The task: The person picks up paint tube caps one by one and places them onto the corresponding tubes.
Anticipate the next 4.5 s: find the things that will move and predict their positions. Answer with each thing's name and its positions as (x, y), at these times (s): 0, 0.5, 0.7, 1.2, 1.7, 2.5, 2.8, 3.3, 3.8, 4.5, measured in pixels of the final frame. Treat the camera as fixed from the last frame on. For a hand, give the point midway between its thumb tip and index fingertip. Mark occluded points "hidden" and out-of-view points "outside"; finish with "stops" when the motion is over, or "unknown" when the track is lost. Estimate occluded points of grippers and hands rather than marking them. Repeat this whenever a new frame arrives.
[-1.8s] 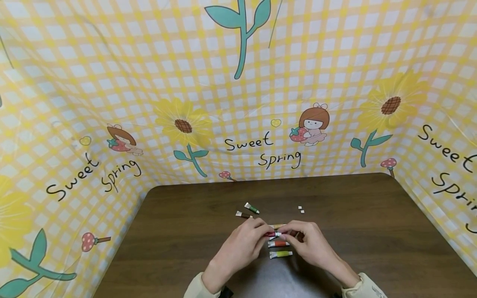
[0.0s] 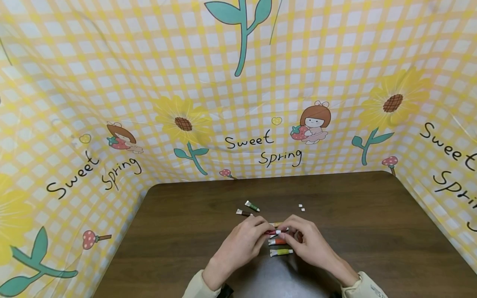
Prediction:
red paint tube: (272, 233) (272, 233) (272, 233) (271, 232) (271, 234) (272, 234) (273, 233) (277, 228) (278, 224) (278, 217)
small white tube cap: (279, 233) (279, 233) (280, 233) (279, 232) (279, 233) (279, 234) (280, 233) (284, 227) (286, 223) (283, 216)
left hand: (264, 232) (265, 232) (265, 233) (264, 231) (265, 232) (265, 232) (267, 231) (270, 226) (268, 221) (268, 216)
right hand: (270, 232) (270, 232) (271, 232) (269, 231) (269, 233) (269, 234) (271, 233) (275, 227) (280, 220) (289, 211)

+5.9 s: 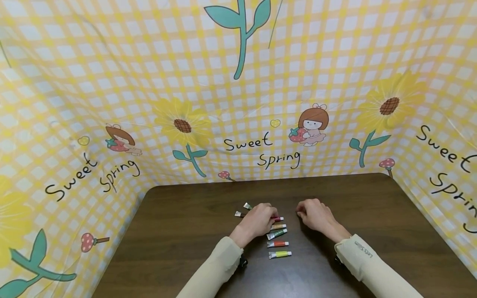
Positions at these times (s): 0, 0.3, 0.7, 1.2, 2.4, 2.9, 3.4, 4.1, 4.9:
dark brown paint tube: (241, 214) (241, 214) (241, 214) hidden (246, 216) (247, 217) (250, 217) (256, 220) (264, 225)
small white tube cap: hidden hidden hidden hidden (300, 212) (300, 213) (301, 217) (294, 221) (287, 224)
left hand: (267, 217) (267, 217) (268, 217) (259, 214) (239, 215) (240, 216) (243, 217) (249, 219) (257, 224)
right hand: (289, 211) (289, 212) (291, 213) (290, 214) (291, 215) (290, 217) (291, 217) (284, 221) (277, 224)

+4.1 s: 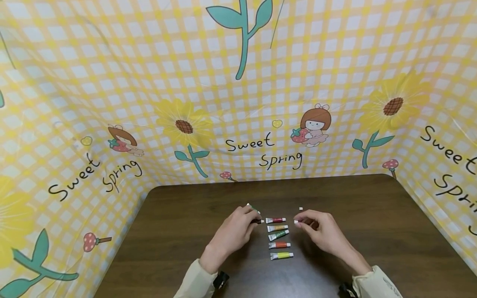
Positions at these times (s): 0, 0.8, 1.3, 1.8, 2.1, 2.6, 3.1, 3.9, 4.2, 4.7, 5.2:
dark brown paint tube: (258, 221) (266, 226) (270, 228) stops
small white tube cap: (296, 222) (288, 225) (285, 227) (281, 228) stops
left hand: (251, 220) (258, 225) (263, 227) (265, 227) stops
right hand: (286, 222) (279, 225) (276, 226) (273, 228) stops

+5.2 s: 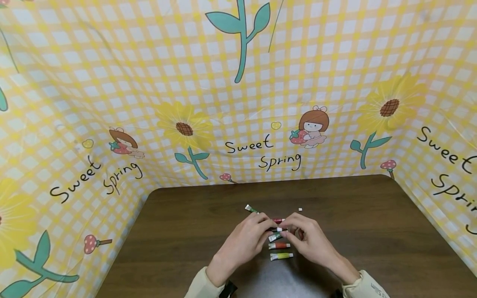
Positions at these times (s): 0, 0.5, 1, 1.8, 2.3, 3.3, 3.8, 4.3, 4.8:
dark brown paint tube: (273, 229) (273, 230) (274, 230) (276, 226) (277, 222) (279, 215) stops
small white tube cap: (279, 229) (280, 230) (280, 230) (282, 226) (283, 221) (285, 215) stops
left hand: (267, 228) (267, 229) (268, 229) (268, 226) (269, 221) (271, 214) (270, 212) stops
right hand: (272, 229) (270, 230) (270, 230) (275, 224) (282, 219) (287, 210) stops

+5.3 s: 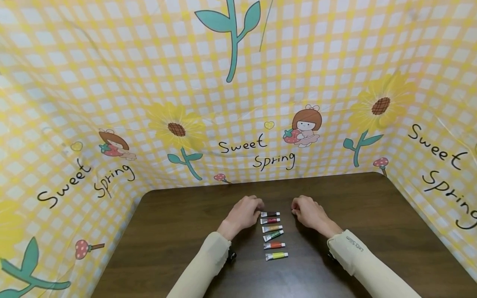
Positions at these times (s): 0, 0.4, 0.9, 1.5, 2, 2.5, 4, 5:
green paint tube: (247, 211) (249, 212) (250, 212) (251, 213) (255, 220) (259, 225) (268, 231) (269, 232)
small white tube cap: hidden hidden (292, 214) (292, 216) (290, 220) (286, 224) (277, 231) (277, 231)
left hand: (254, 208) (245, 208) (244, 210) (244, 213) (249, 220) (252, 224) (263, 232) (264, 233)
right hand: (284, 210) (282, 210) (283, 214) (283, 215) (280, 219) (276, 223) (269, 231) (269, 233)

